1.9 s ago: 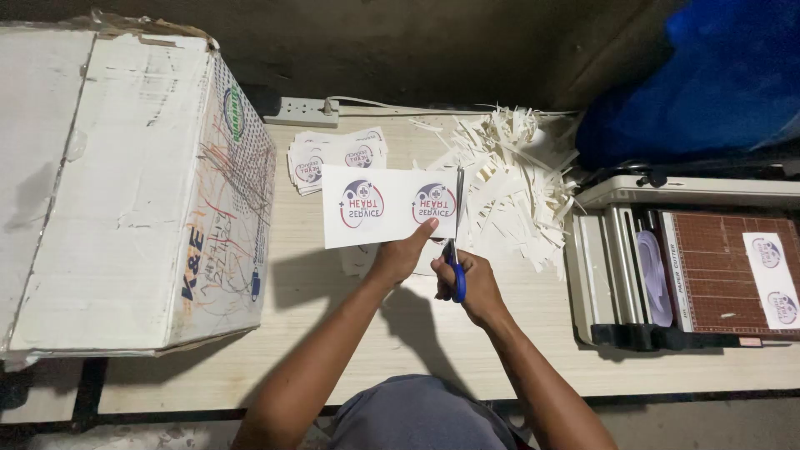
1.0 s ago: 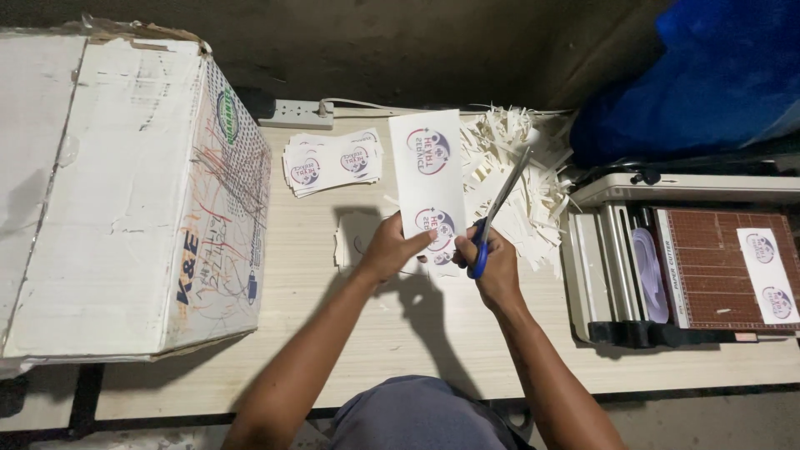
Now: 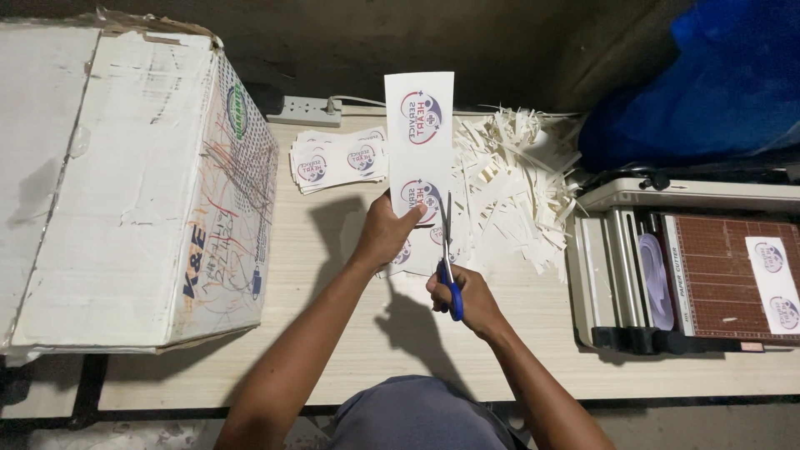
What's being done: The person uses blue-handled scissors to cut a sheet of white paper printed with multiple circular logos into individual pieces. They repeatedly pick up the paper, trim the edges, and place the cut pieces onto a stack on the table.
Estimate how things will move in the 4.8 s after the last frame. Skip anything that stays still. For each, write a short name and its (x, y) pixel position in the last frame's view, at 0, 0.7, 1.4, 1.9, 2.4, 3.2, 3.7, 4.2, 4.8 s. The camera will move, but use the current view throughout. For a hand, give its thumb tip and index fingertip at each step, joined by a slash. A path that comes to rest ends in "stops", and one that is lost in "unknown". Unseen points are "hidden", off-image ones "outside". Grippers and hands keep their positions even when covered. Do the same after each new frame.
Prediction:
blue-handled scissors: (448, 261) (449, 260) (454, 252) (458, 247) (462, 243) (477, 233) (488, 231) (547, 203) (492, 225)
white paper sheet with two logos: (420, 150) (423, 155) (433, 172) (435, 184) (440, 190) (452, 204) (462, 214) (461, 236) (404, 224)
left hand: (426, 207)/(422, 199) (427, 210)/(428, 199) (433, 225)/(433, 217) (437, 237)/(431, 236) (439, 241)/(439, 231) (446, 260)/(446, 250) (454, 266)/(453, 254) (423, 264)/(424, 239) (442, 240)/(440, 230)
right hand: (430, 284)/(433, 289) (428, 280)/(435, 291) (432, 266)/(438, 279) (435, 261)/(441, 273) (439, 255)/(446, 269) (449, 245)/(448, 252) (462, 240)/(458, 243) (510, 219)/(516, 215) (461, 240)/(465, 242)

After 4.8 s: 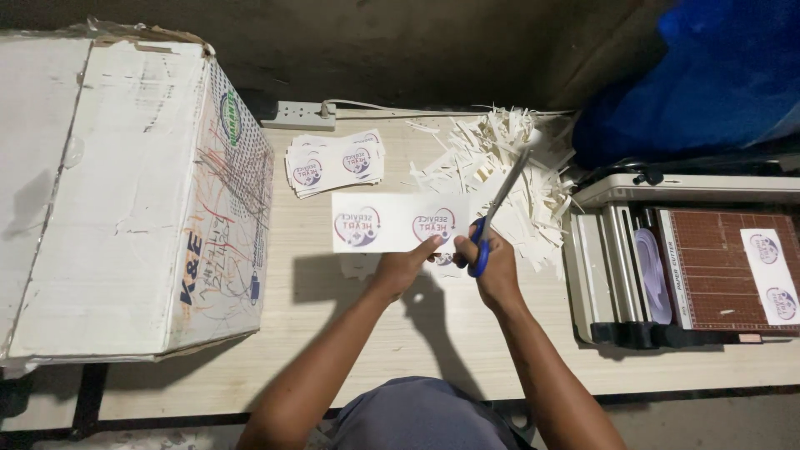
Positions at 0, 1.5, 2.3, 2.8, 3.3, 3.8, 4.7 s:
blue-handled scissors: (488, 222) (447, 260) (456, 256) (487, 236) (466, 252) (438, 282) (444, 268)
white paper sheet with two logos: (400, 224) (390, 204) (400, 210) (423, 207) (416, 183) (406, 172) (428, 183)
left hand: (439, 239)/(436, 229) (429, 214)/(429, 213) (439, 226)/(436, 220) (431, 255)/(434, 249) (421, 232)/(421, 222) (415, 223)/(412, 213) (426, 233)/(421, 226)
right hand: (457, 238)/(461, 240) (426, 279)/(432, 287) (436, 269)/(441, 279) (459, 255)/(465, 253) (443, 267)/(444, 271) (420, 304)/(424, 308) (424, 289)/(430, 296)

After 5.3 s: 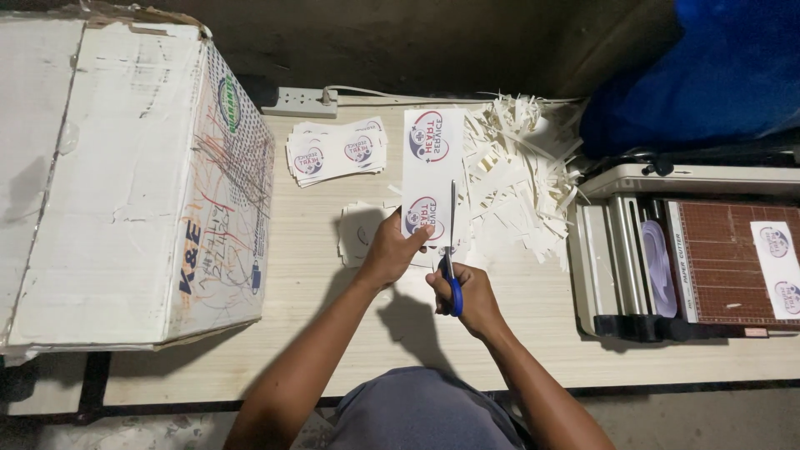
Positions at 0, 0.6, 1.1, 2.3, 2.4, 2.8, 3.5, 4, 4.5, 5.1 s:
blue-handled scissors: (450, 255) (459, 245) (472, 231) (475, 237) (465, 247) (487, 239) (477, 258) (481, 261) (514, 265) (511, 248)
white paper sheet with two logos: (431, 177) (440, 187) (447, 196) (438, 205) (423, 231) (408, 246) (335, 144) (345, 138) stops
left hand: (433, 228)/(429, 219) (437, 237)/(435, 226) (448, 246)/(444, 239) (441, 248)/(442, 235) (427, 238)/(427, 231) (373, 238)/(374, 233) (311, 156)/(308, 152) (409, 248)/(398, 218) (411, 259)/(401, 217) (408, 237)/(395, 207)
right hand: (428, 276)/(435, 285) (436, 258)/(441, 271) (443, 245)/(441, 252) (446, 256)/(450, 260) (442, 274)/(451, 275) (469, 257)/(472, 259) (461, 287)/(488, 288) (465, 286)/(490, 286) (504, 297)/(520, 292) (421, 292)/(426, 254)

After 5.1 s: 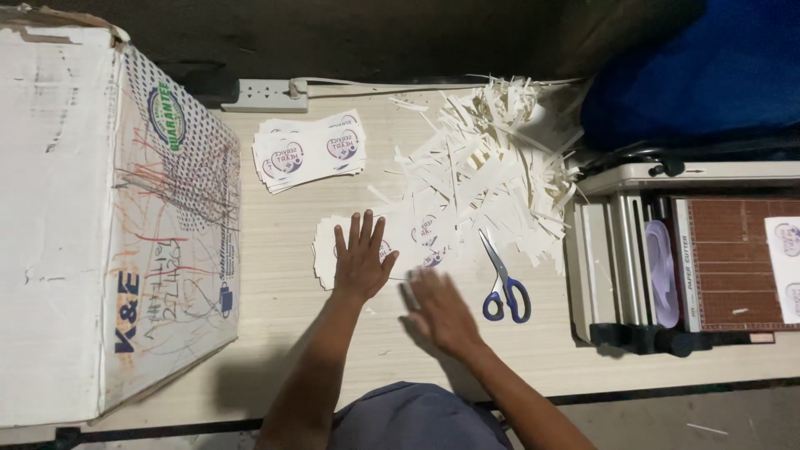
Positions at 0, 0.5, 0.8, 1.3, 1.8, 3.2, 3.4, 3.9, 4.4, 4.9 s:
blue-handled scissors: (502, 276) (502, 276) (502, 276) (502, 276) (511, 278) (503, 319) (495, 337) (464, 327) (453, 310) (450, 293)
white paper sheet with two logos: (401, 244) (401, 244) (401, 244) (401, 244) (401, 244) (382, 226) (367, 216) (357, 226) (365, 268) (329, 226)
left hand: (395, 252)/(380, 219) (396, 255)/(380, 222) (393, 258)/(369, 222) (399, 257)/(378, 219) (403, 277)/(372, 220) (360, 238)/(351, 234) (352, 235)/(346, 226) (375, 259)/(371, 240) (406, 294)/(403, 279) (385, 238)/(385, 230)
right hand: (410, 315)/(414, 274) (465, 219)/(472, 198) (382, 253)/(381, 214) (458, 209)/(453, 190) (490, 303)/(509, 300) (492, 317)/(488, 313) (480, 327)/(476, 322) (447, 290)/(440, 292) (430, 283)/(440, 279) (427, 291)/(435, 287)

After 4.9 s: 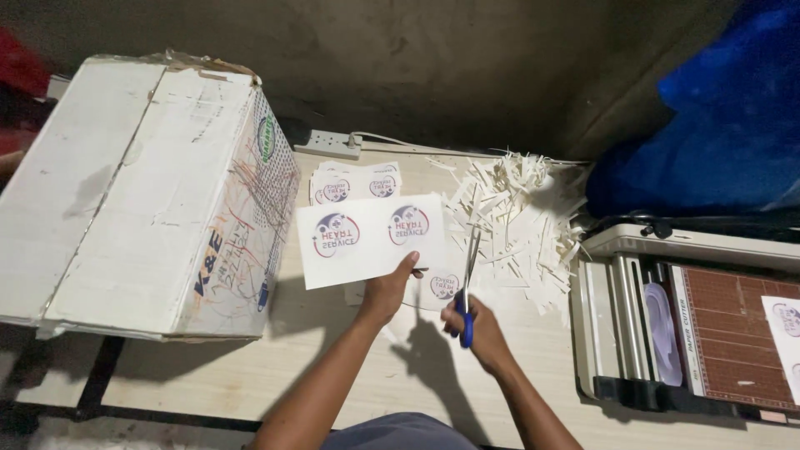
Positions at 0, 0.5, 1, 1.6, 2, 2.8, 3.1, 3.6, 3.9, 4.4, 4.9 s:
blue-handled scissors: (465, 294) (441, 298) (441, 294) (452, 287) (457, 286) (516, 267) (498, 276) (521, 258) (504, 264) (443, 311) (442, 295)
white paper sheet with two logos: (372, 240) (378, 227) (381, 225) (398, 238) (405, 241) (442, 236) (454, 249) (434, 286) (426, 249) (379, 229) (387, 222)
left hand: (415, 256)/(415, 253) (423, 241)/(419, 236) (425, 241)/(419, 234) (435, 257)/(431, 250) (441, 262)/(437, 257) (460, 276)/(460, 273) (439, 262)/(443, 253) (423, 270)/(433, 257) (436, 295)/(439, 271) (421, 243)/(420, 239) (430, 238)/(429, 234)
right hand: (444, 311)/(450, 312) (420, 320)/(427, 321) (421, 313)/(429, 318) (430, 303)/(438, 312) (436, 302)/(443, 312) (497, 273)/(493, 280) (473, 290)/(479, 291) (497, 272)/(504, 270) (478, 275)/(482, 276) (423, 326)/(427, 325) (423, 313)/(428, 320)

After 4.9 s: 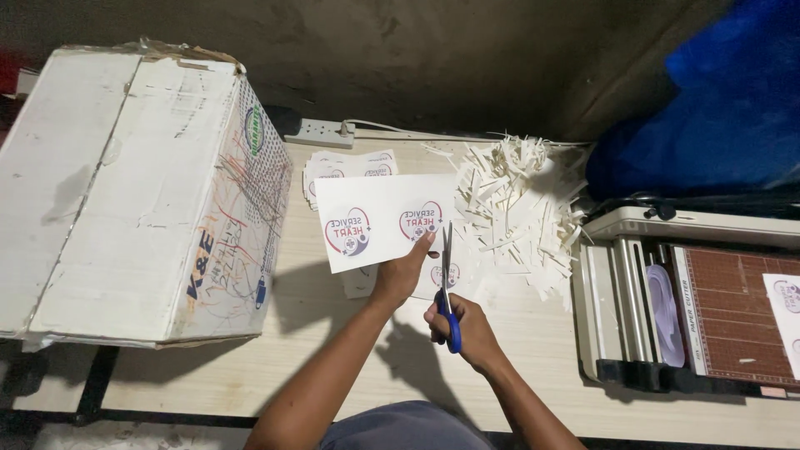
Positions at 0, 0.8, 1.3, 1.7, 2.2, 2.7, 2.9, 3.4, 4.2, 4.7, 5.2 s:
blue-handled scissors: (446, 294) (460, 284) (470, 282) (496, 277) (537, 258) (504, 250) (476, 288) (446, 296) (451, 292) (455, 291) (464, 282)
white paper sheet with two logos: (386, 220) (405, 228) (419, 228) (449, 229) (462, 238) (459, 210) (435, 193) (432, 184) (439, 188) (442, 189) (458, 208)
left hand: (432, 236)/(431, 231) (444, 252)/(443, 249) (458, 253)/(454, 252) (483, 260)/(475, 256) (461, 283)/(453, 285) (446, 260)/(446, 251) (429, 242)/(428, 235) (428, 235)/(428, 226) (431, 238)/(430, 227) (435, 238)/(435, 230) (446, 257)/(447, 246)
right hand: (427, 313)/(432, 319) (438, 300)/(444, 308) (449, 296)/(454, 306) (475, 283)/(480, 298) (514, 267)/(511, 269) (479, 263)/(483, 264) (457, 298)/(456, 300) (427, 317)/(431, 319) (433, 311)/(436, 318) (434, 309)/(441, 317) (444, 297)/(449, 304)

